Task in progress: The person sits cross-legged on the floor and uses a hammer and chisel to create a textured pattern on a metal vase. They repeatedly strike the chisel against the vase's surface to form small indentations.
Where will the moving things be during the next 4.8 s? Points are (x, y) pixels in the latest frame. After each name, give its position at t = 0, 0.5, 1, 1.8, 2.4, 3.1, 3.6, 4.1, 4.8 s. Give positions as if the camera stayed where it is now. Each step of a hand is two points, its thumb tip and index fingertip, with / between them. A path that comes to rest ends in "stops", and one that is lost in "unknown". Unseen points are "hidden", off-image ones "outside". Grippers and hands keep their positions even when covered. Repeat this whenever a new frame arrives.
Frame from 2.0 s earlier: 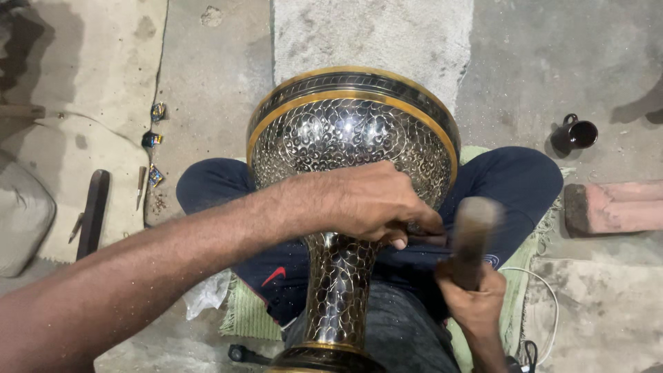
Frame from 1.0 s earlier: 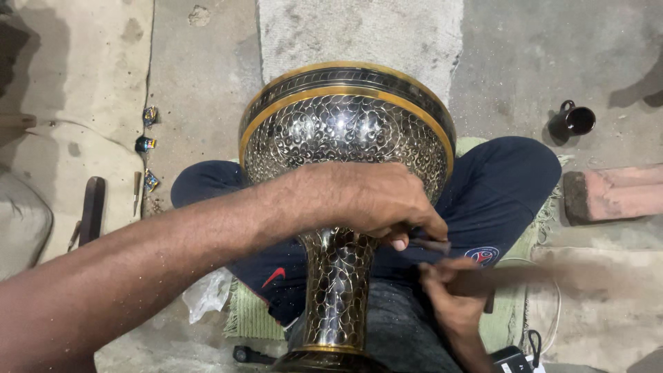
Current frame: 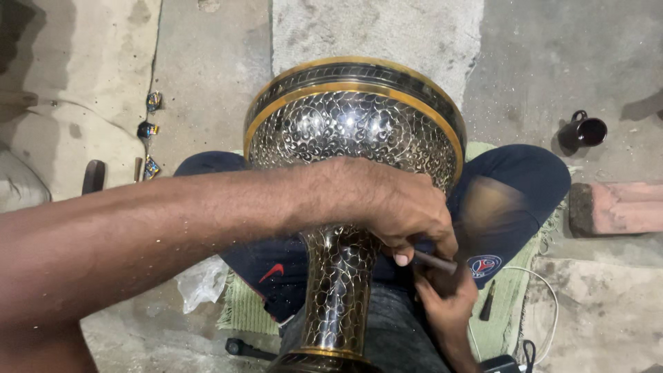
flat wooden mallet stick: (474, 230) (541, 319) (471, 282) (536, 344) (491, 269) (476, 307) (513, 343) (526, 339) (550, 162)
small metal chisel: (427, 259) (427, 261) (427, 265) (428, 269) (432, 270) (424, 273) (425, 274) (424, 271) (384, 198)
left hand: (404, 265)/(441, 265) (404, 269)/(444, 270) (405, 269)/(439, 274) (407, 274)/(441, 277) (406, 275)/(444, 277) (401, 274)/(442, 284) (403, 275)/(427, 279) (399, 270)/(431, 277) (388, 223)/(389, 178)
right hand: (415, 265)/(425, 261) (418, 275)/(442, 279) (420, 276)/(436, 276) (434, 275)/(452, 270) (428, 271)/(436, 261) (417, 269)/(430, 266) (422, 272)/(436, 276) (428, 273)/(444, 272) (496, 227)/(510, 211)

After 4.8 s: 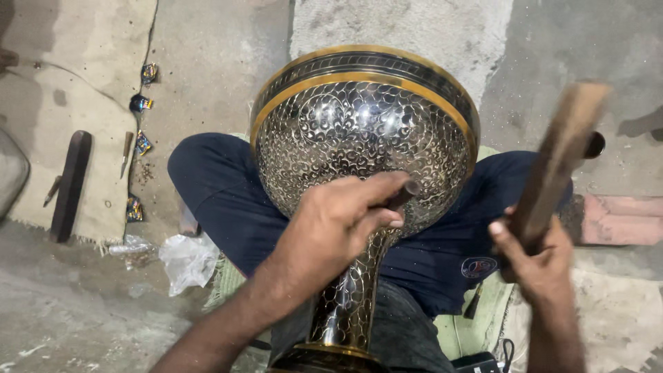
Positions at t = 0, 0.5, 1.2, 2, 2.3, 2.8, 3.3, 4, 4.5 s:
flat wooden mallet stick: (554, 171) (536, 144) (495, 151) (476, 189) (555, 140) (499, 172) (485, 183) (515, 296) (520, 253)
small metal chisel: (402, 195) (409, 194) (410, 198) (405, 199) (405, 196) (406, 192) (408, 194) (225, 292) (191, 260)
left hand: (404, 220)/(408, 176) (407, 212)/(411, 175) (401, 218)/(410, 185) (405, 220)/(403, 180) (404, 219)/(401, 177) (399, 220)/(401, 183) (400, 217)/(406, 182) (255, 279)/(234, 278) (246, 246)/(188, 254)
right hand: (495, 230)/(510, 216) (542, 209)/(543, 183) (530, 206)/(535, 184) (515, 215)/(511, 195) (523, 219)/(512, 206) (503, 203)/(512, 186) (522, 214)/(523, 197) (552, 308)/(554, 270) (521, 263)/(463, 264)

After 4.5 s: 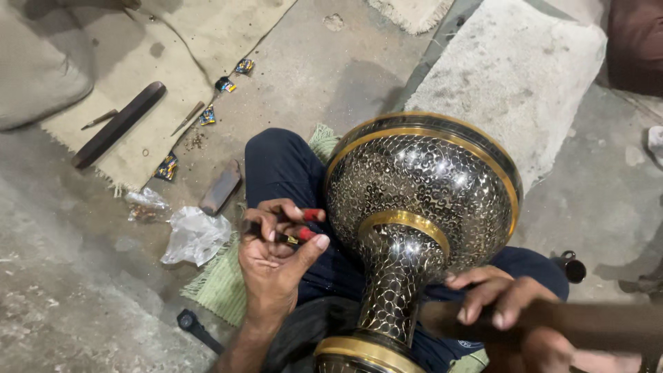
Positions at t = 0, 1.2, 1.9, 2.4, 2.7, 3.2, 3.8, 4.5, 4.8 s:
flat wooden mallet stick: (554, 323) (443, 133) (420, 154) (641, 304) outside outside outside (644, 348) (639, 313)
small metal chisel: (275, 235) (364, 336) (327, 307) (303, 287) (297, 326) (293, 329) (301, 329) (350, 350) (366, 277)
left hand: (322, 242)/(276, 229) (405, 322)/(391, 310) (423, 358)/(424, 354) (330, 316)/(327, 297) (309, 350)/(304, 328) (297, 336)/(305, 323) (300, 335)/(309, 333) outside/(369, 346) (387, 326)/(372, 314)
right hand: (553, 331)/(502, 320) (404, 254)/(409, 241) (432, 291)/(430, 262) (530, 347)/(511, 297) outside outside outside outside outside

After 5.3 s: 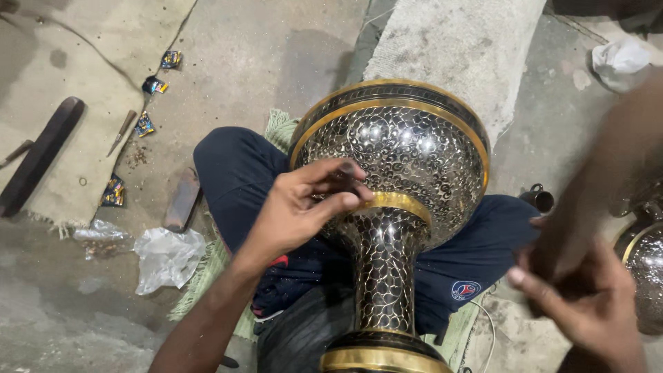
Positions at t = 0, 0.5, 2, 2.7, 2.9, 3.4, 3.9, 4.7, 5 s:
flat wooden mallet stick: (590, 192) (506, 179) (463, 170) (449, 194) (456, 200) (500, 161) (465, 161) (431, 176) (424, 193)
small metal chisel: (347, 178) (368, 191) (376, 193) (375, 195) (375, 195) (375, 197) (382, 193) stops
left hand: (355, 201)/(363, 174) (369, 208)/(382, 180) (367, 208)/(380, 184) (362, 214)/(377, 203) (347, 208)/(368, 193) (365, 209)/(384, 185) (380, 206)/(395, 184) (374, 208)/(390, 194) (362, 213)/(381, 181)
right hand: (518, 281)/(543, 232) (516, 229)/(537, 191) (523, 203)/(519, 182) (521, 207)/(520, 183) (520, 211)/(516, 186) (519, 201)/(530, 181) (508, 211)/(492, 155) (492, 213)/(481, 172) (496, 219)/(478, 170)

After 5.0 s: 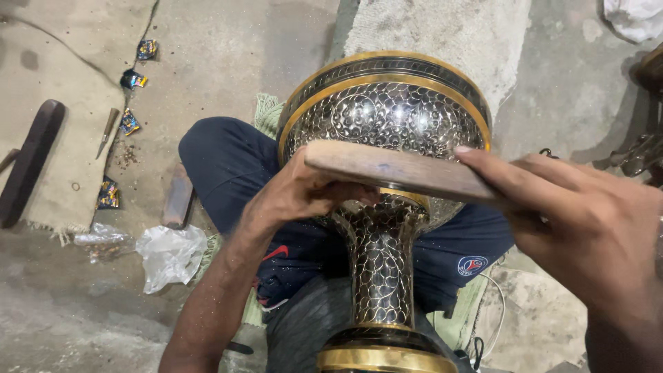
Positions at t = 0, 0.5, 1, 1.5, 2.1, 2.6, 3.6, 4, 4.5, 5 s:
flat wooden mallet stick: (420, 174) (502, 138) (481, 154) (439, 162) (473, 165) (477, 166) (512, 145) (509, 181) (482, 177) (488, 177)
small metal chisel: (377, 181) (381, 182) (394, 182) (391, 181) (390, 184) (392, 179) (405, 184) (406, 185) (406, 187) (413, 183)
left hand: (354, 200)/(372, 165) (351, 191)/(385, 169) (385, 189)/(406, 171) (363, 182)/(392, 173) (376, 192)/(397, 171) (378, 180)/(406, 163) (384, 192)/(411, 171) (388, 193)/(415, 175) (380, 189)/(412, 179) (392, 188)/(425, 175)
right hand: (499, 197)/(477, 145) (528, 203)/(528, 158) (528, 222)/(518, 153) (494, 212)/(489, 151) (511, 210)/(507, 170) (528, 214)/(521, 163) (495, 228)/(511, 163) (499, 228)/(517, 168) (520, 229)/(515, 180) (523, 230)/(534, 179)

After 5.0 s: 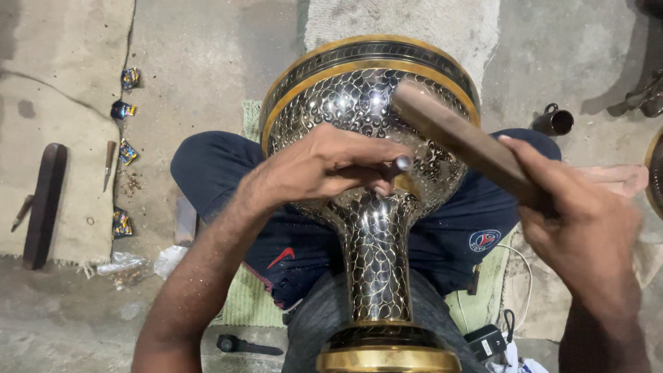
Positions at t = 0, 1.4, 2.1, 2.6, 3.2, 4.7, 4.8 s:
flat wooden mallet stick: (477, 148) (549, 152) (486, 172) (486, 158) (486, 179) (570, 173) (521, 180)
small metal chisel: (396, 168) (401, 171) (401, 174) (410, 167) (419, 174) (428, 173) (428, 173)
left hand: (376, 177)/(406, 158) (376, 175)/(405, 158) (379, 180)/(411, 161) (391, 175)/(423, 158) (397, 179)/(429, 166) (417, 191)/(451, 163) (417, 190)/(452, 164)
right hand: (524, 199)/(524, 142) (486, 231)/(503, 209) (492, 225)/(501, 174) (491, 225)/(510, 164) (495, 236)/(514, 182) (496, 219)/(534, 166) (496, 220)/(526, 168)

